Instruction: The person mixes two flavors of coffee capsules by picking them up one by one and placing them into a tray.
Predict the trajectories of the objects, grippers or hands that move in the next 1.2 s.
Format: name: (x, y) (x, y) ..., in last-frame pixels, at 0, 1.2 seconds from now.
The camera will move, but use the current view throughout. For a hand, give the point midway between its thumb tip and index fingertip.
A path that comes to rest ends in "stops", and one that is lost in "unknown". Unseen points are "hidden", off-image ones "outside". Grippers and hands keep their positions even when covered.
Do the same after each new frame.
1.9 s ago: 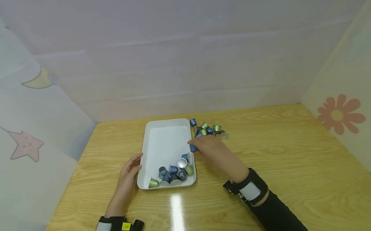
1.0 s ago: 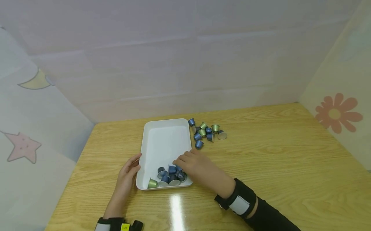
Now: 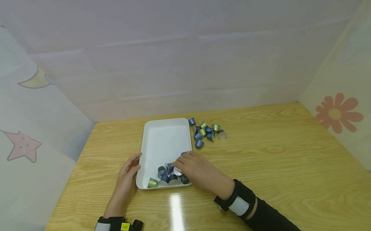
right hand: (181, 167) (199, 140)

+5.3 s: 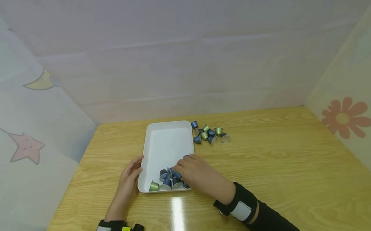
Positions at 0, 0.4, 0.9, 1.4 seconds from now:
right hand: (181, 176) (181, 174) (184, 170) (199, 149)

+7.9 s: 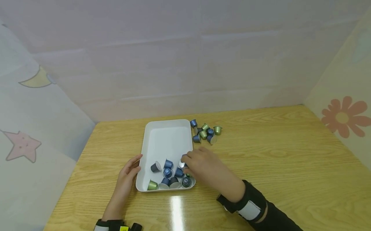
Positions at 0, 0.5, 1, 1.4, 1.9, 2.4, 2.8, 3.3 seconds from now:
dark blue coffee capsule: (186, 166) (183, 174) stops
right hand: (187, 169) (185, 176) (186, 175) (187, 175) (188, 165) (203, 144) (207, 141) (213, 138)

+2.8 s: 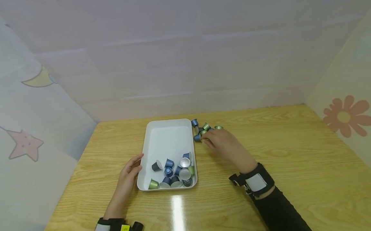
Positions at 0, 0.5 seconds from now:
right hand: (208, 141) (214, 137)

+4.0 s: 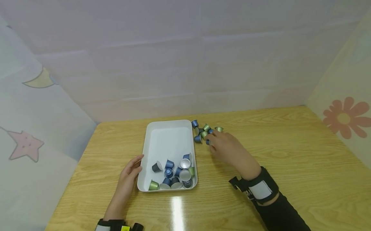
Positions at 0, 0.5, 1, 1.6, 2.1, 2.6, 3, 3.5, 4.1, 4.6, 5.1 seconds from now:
dark blue coffee capsule: (208, 142) (207, 146) (202, 150) (197, 156) (191, 159) (188, 165) (185, 167) (185, 167) (180, 160) stops
right hand: (212, 143) (210, 146) (205, 151) (200, 157) (197, 159) (192, 164) (190, 167) (188, 168) (189, 166) (193, 158) (201, 147)

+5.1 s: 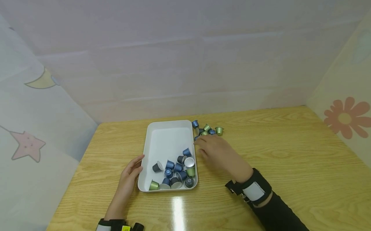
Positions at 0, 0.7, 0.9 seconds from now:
right hand: (201, 147) (209, 142) (212, 140)

